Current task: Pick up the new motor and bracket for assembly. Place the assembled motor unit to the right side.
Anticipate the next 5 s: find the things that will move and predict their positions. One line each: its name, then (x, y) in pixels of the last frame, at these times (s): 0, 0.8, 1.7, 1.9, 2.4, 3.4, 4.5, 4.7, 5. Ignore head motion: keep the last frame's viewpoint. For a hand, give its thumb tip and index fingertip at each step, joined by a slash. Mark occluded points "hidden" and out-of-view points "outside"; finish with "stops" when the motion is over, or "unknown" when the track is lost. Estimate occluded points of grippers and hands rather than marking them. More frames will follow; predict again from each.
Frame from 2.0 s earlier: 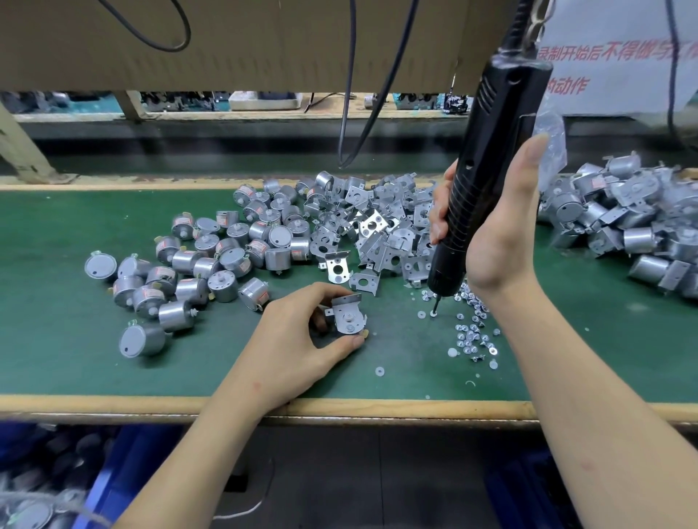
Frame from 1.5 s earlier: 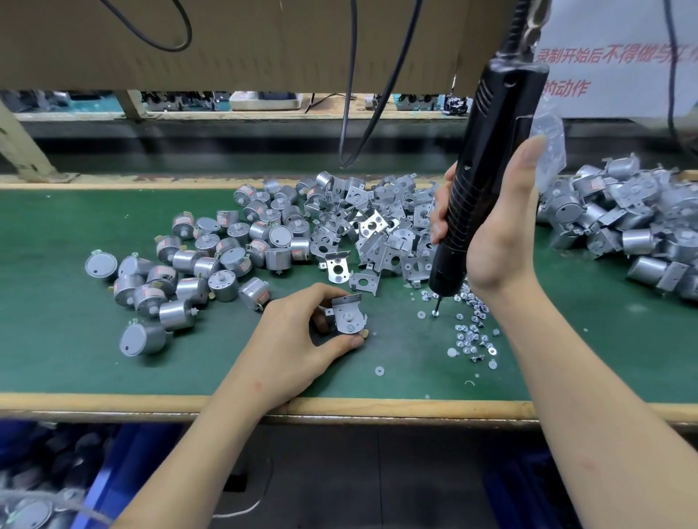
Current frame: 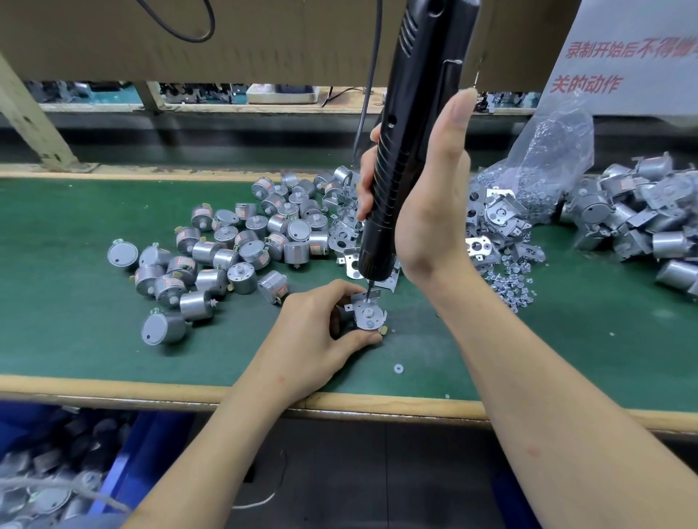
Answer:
black electric screwdriver: (411, 125) (374, 135) (452, 107) (511, 84) (511, 84) (521, 63) (516, 151) stops
silver motor with bracket attached: (365, 314) (367, 315) (376, 322) (399, 323) outside hidden hidden hidden hidden
silver cylindrical motor: (274, 287) (274, 287) (274, 287) (274, 287) (277, 287) (371, 323) stops
left hand: (384, 333)/(366, 296) (383, 330)/(365, 293) (393, 340)/(380, 300) (411, 348)/(403, 293) (280, 300)/(270, 279) (382, 339)/(372, 328) (391, 336)/(377, 311) stops
right hand: (453, 101)/(373, 162) (410, 83)/(348, 186) (413, 250)/(435, 221) (389, 315)/(380, 306) outside (480, 115)/(499, 96) (539, 155)/(460, 205) stops

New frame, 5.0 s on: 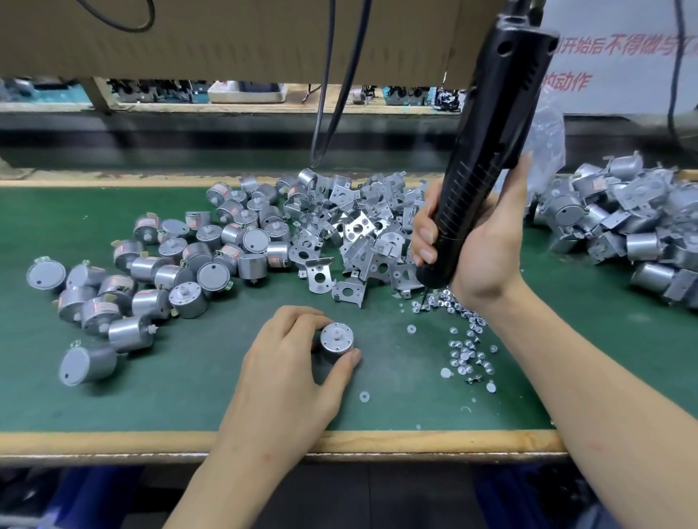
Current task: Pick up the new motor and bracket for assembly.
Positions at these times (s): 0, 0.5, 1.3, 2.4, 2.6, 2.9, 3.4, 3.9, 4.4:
black electric screwdriver: (485, 153) (504, 138) (479, 153) (466, 143) (415, 117) (372, 127) (403, 141) (376, 154) (358, 153)
metal mounting bracket: (349, 290) (349, 290) (299, 320) (287, 345) (285, 341) (311, 322) (338, 333) stops
left hand: (356, 353)/(338, 334) (371, 362)/(336, 299) (281, 343)/(295, 320) (301, 369)/(295, 322) (294, 358)/(288, 324) (322, 334)/(312, 298) (349, 362)/(340, 313) (345, 356)/(340, 314) (348, 357)/(341, 330)
right hand: (509, 157)/(425, 213) (528, 154)/(427, 200) (497, 168)/(412, 221) (489, 159)/(400, 213) (446, 119)/(356, 185) (408, 133)/(330, 197) (440, 136)/(348, 202) (409, 160)/(319, 234) (413, 162)/(312, 250)

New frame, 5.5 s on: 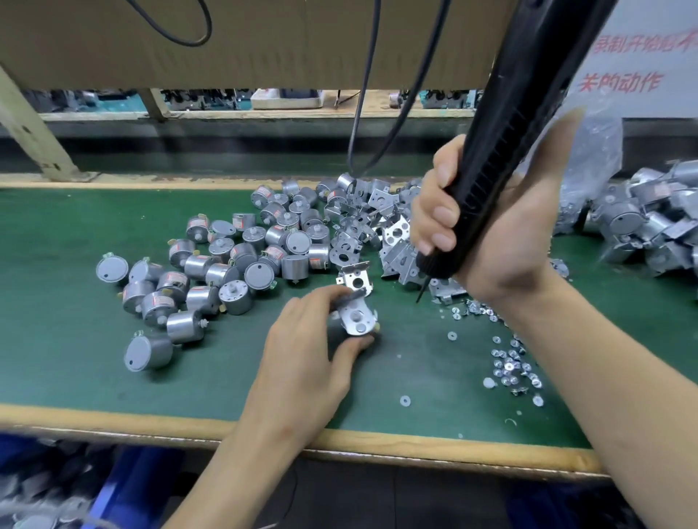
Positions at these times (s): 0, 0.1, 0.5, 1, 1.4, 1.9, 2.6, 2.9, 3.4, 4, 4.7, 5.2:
black electric screwdriver: (510, 125) (506, 123) (499, 146) (492, 161) (499, 154) (497, 157) (497, 159) (495, 143) (455, 149) (427, 153) (404, 141) (414, 149)
silver cylindrical motor: (353, 320) (340, 312) (341, 313) (341, 314) (341, 314) (342, 313) (342, 314) (372, 333) (381, 342) stops
metal mounting bracket: (356, 313) (342, 305) (342, 307) (341, 308) (342, 308) (342, 308) (342, 309) (377, 326) (383, 335) stops
left hand: (366, 337)/(351, 294) (353, 327)/(333, 284) (359, 328)/(343, 287) (358, 328)/(342, 287) (357, 330)/(341, 288) (357, 329)/(341, 288) (358, 330)/(344, 289) (389, 354)/(378, 300) (397, 363)/(384, 319) (395, 364)/(377, 325) (396, 358)/(381, 313) (397, 354)/(376, 316)
right hand: (545, 125)/(438, 189) (530, 128)/(444, 197) (490, 141)/(460, 228) (486, 151)/(466, 240) (492, 148)/(465, 238) (491, 151)/(463, 243) (491, 152)/(460, 244) (495, 134)/(451, 236) (489, 140)/(397, 222) (459, 154)/(368, 231) (433, 156)/(358, 241) (435, 161)/(362, 231)

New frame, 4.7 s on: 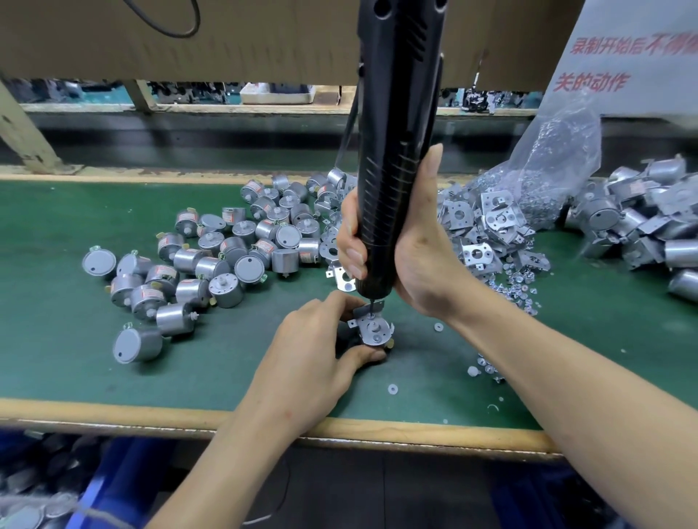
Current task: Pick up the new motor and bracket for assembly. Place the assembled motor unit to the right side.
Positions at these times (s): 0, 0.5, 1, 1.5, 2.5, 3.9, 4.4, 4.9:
black electric screwdriver: (393, 136) (402, 144) (477, 72) (477, 72) (504, 97) (521, 158) (517, 164) (514, 172)
silver cylindrical motor: (372, 332) (372, 330) (388, 333) outside hidden hidden hidden hidden
metal mounting bracket: (373, 326) (373, 325) (390, 326) outside hidden hidden hidden hidden
silver cylindrical motor: (174, 319) (174, 319) (174, 319) (176, 314) (322, 344) (366, 337) stops
silver cylindrical motor: (137, 344) (137, 344) (137, 344) (169, 336) (236, 321) stops
left hand: (385, 348)/(370, 305) (385, 344)/(366, 307) (384, 361)/(389, 302) (187, 333)/(144, 317) (336, 345)/(325, 347) (379, 352)/(367, 337) (382, 350)/(367, 333) (382, 347)/(364, 336)
right hand: (421, 151)/(347, 232) (422, 156)/(351, 223) (379, 348)/(382, 318) outside (459, 126)/(470, 107) (579, 105)/(474, 171) (571, 107)/(465, 174) (566, 115)/(467, 184)

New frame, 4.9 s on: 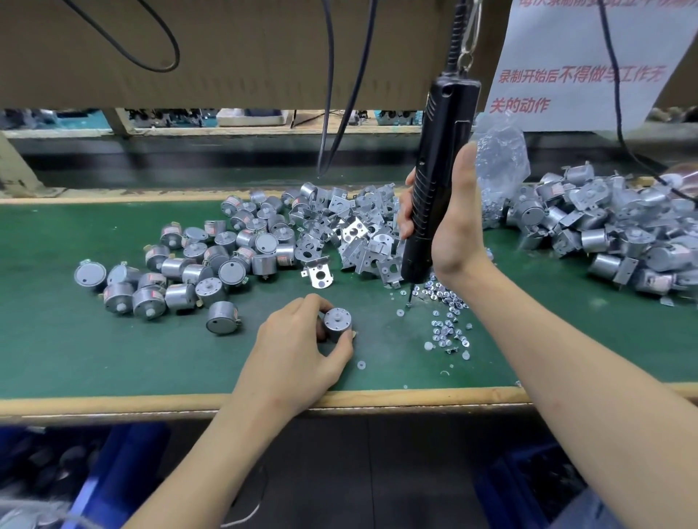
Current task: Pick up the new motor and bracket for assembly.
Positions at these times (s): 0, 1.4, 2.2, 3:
black electric screwdriver: (437, 178) (425, 155) (437, 157) (431, 166)
left hand: (351, 330)/(335, 321) (358, 319)/(333, 305) (354, 333)/(344, 315) (362, 324)/(342, 303)
right hand: (466, 135)/(407, 188) (449, 111)/(397, 172) (466, 125)/(406, 176) (459, 134)/(403, 185)

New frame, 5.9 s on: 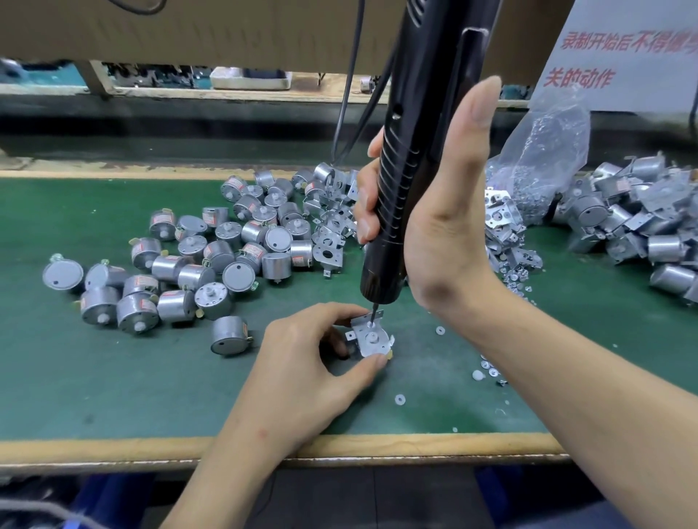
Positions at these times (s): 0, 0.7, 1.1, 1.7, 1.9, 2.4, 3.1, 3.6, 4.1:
black electric screwdriver: hidden hidden (415, 130) (498, 108) (538, 140) (534, 155) (529, 156) stops

